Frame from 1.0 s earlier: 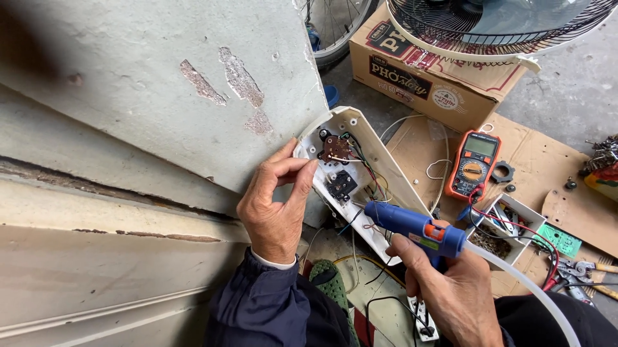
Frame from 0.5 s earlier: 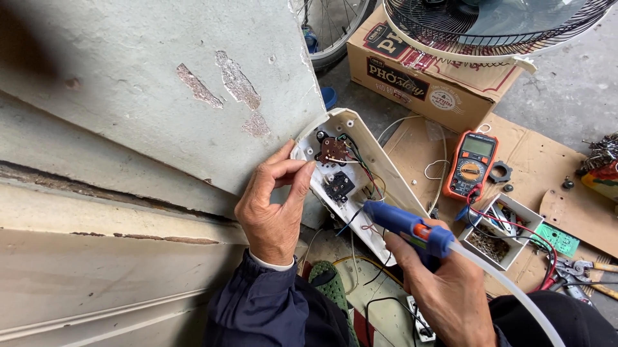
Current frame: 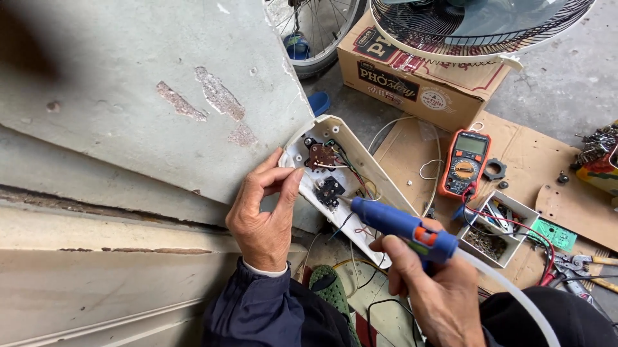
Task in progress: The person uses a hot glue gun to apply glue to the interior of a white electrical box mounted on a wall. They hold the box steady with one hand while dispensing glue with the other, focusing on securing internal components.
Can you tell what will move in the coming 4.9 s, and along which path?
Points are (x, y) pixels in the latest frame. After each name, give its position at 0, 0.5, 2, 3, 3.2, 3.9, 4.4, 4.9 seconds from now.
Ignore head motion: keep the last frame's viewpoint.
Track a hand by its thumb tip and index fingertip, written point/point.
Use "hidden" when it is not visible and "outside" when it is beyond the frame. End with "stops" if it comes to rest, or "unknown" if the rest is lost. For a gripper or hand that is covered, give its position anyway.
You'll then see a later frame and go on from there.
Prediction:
blue hot glue gun: (406, 229) (397, 228) (382, 231) (381, 233) (382, 232) (383, 226) (370, 222) (370, 222)
right hand: (392, 240)/(387, 230) (383, 235)/(369, 246) (370, 245)/(376, 234) (369, 247)/(374, 237) (370, 246)/(372, 233) (368, 239)/(375, 222) (357, 239)/(363, 225) (358, 238)/(363, 224)

